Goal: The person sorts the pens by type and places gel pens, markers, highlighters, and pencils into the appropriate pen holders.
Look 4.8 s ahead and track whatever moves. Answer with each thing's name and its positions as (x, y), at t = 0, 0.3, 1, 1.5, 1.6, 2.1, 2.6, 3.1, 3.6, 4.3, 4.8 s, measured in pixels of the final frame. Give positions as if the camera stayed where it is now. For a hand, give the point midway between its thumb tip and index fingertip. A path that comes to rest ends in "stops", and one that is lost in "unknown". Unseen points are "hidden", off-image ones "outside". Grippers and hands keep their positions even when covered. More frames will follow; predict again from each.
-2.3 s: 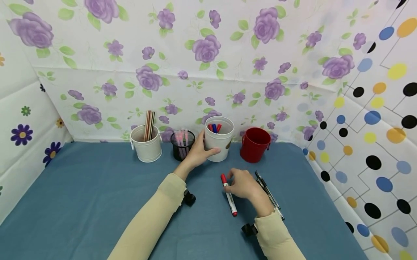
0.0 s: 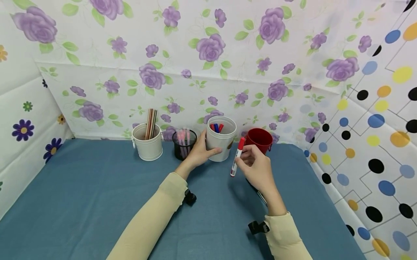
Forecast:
white marker with red cap: (238, 157) (239, 153) (240, 116) (226, 116) (226, 118) (223, 122) (221, 122) hidden hidden hidden hidden
left hand: (213, 137) (213, 137) (214, 137) (214, 137) (214, 137) (214, 137) (214, 137) (213, 137) (213, 137) (212, 131) (211, 125)
right hand: (235, 155) (236, 151) (237, 115) (224, 116) (223, 117) (221, 121) (220, 122) (221, 120) (241, 122) (261, 139) (269, 153)

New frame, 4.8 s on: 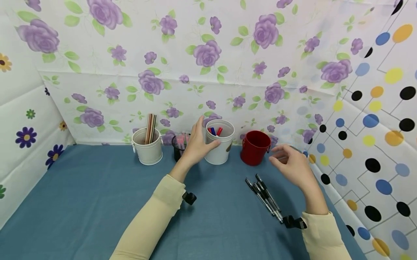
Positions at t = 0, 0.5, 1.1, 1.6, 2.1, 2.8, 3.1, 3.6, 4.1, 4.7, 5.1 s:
black gel pen: (259, 197) (259, 197) (259, 197) (259, 197) (259, 197) (259, 197) (259, 197) (259, 197) (260, 197) (259, 197) (268, 176)
left hand: (209, 128) (221, 129) (246, 142) (247, 146) (248, 143) stops
right hand: (266, 154) (272, 163) (274, 174) (273, 182) (272, 187) (267, 189) (266, 189) (260, 194) (254, 195) (257, 198) (265, 179)

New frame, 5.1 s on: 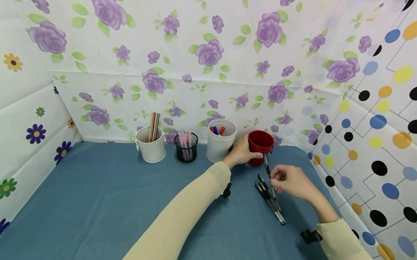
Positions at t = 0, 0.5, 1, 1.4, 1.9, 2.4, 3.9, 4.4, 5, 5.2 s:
black gel pen: (270, 177) (280, 131) (264, 127) (260, 131) (252, 136) (257, 136) stops
black gel pen: (269, 204) (269, 204) (269, 204) (269, 204) (269, 204) (269, 204) (268, 203) (270, 189) (275, 133) (271, 124)
right hand: (266, 179) (271, 137) (261, 129) (256, 137) (253, 140) (257, 138) (258, 196) (261, 181) (272, 130) (269, 121)

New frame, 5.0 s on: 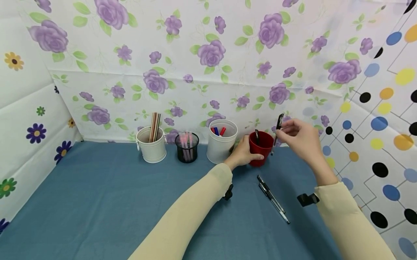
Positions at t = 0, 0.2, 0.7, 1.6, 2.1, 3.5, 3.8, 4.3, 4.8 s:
black gel pen: (277, 134) (274, 125) (261, 129) (255, 137) (256, 135) hidden hidden hidden hidden
black gel pen: (274, 204) (274, 204) (274, 204) (274, 204) (274, 204) (274, 204) (273, 202) (272, 201) (274, 166)
right hand: (273, 131) (271, 122) (259, 126) (252, 139) (254, 138) (264, 192) (263, 194) (263, 193) (269, 159)

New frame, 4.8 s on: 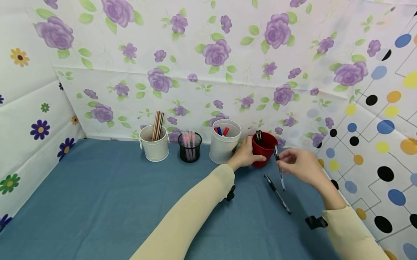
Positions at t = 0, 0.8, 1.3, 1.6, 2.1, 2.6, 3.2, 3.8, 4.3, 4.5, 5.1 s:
black gel pen: (280, 168) (267, 127) (260, 133) (258, 135) (258, 136) hidden hidden hidden hidden hidden hidden
black gel pen: (278, 194) (278, 194) (278, 194) (278, 194) (278, 194) (278, 194) (278, 194) (278, 193) (277, 192) (277, 190) (282, 157)
right hand: (273, 161) (265, 124) (257, 135) (255, 138) (255, 140) (265, 139) (272, 166) (270, 183) (269, 185) (269, 184) (279, 152)

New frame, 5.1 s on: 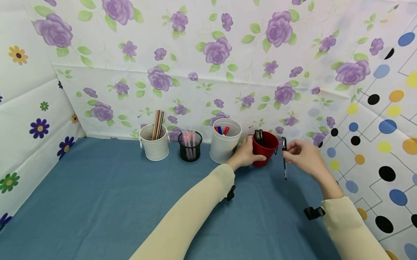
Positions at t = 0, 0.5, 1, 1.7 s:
black gel pen: (285, 158) (283, 129) (275, 127) (269, 135)
right hand: (280, 152) (281, 126) (272, 123) (265, 133)

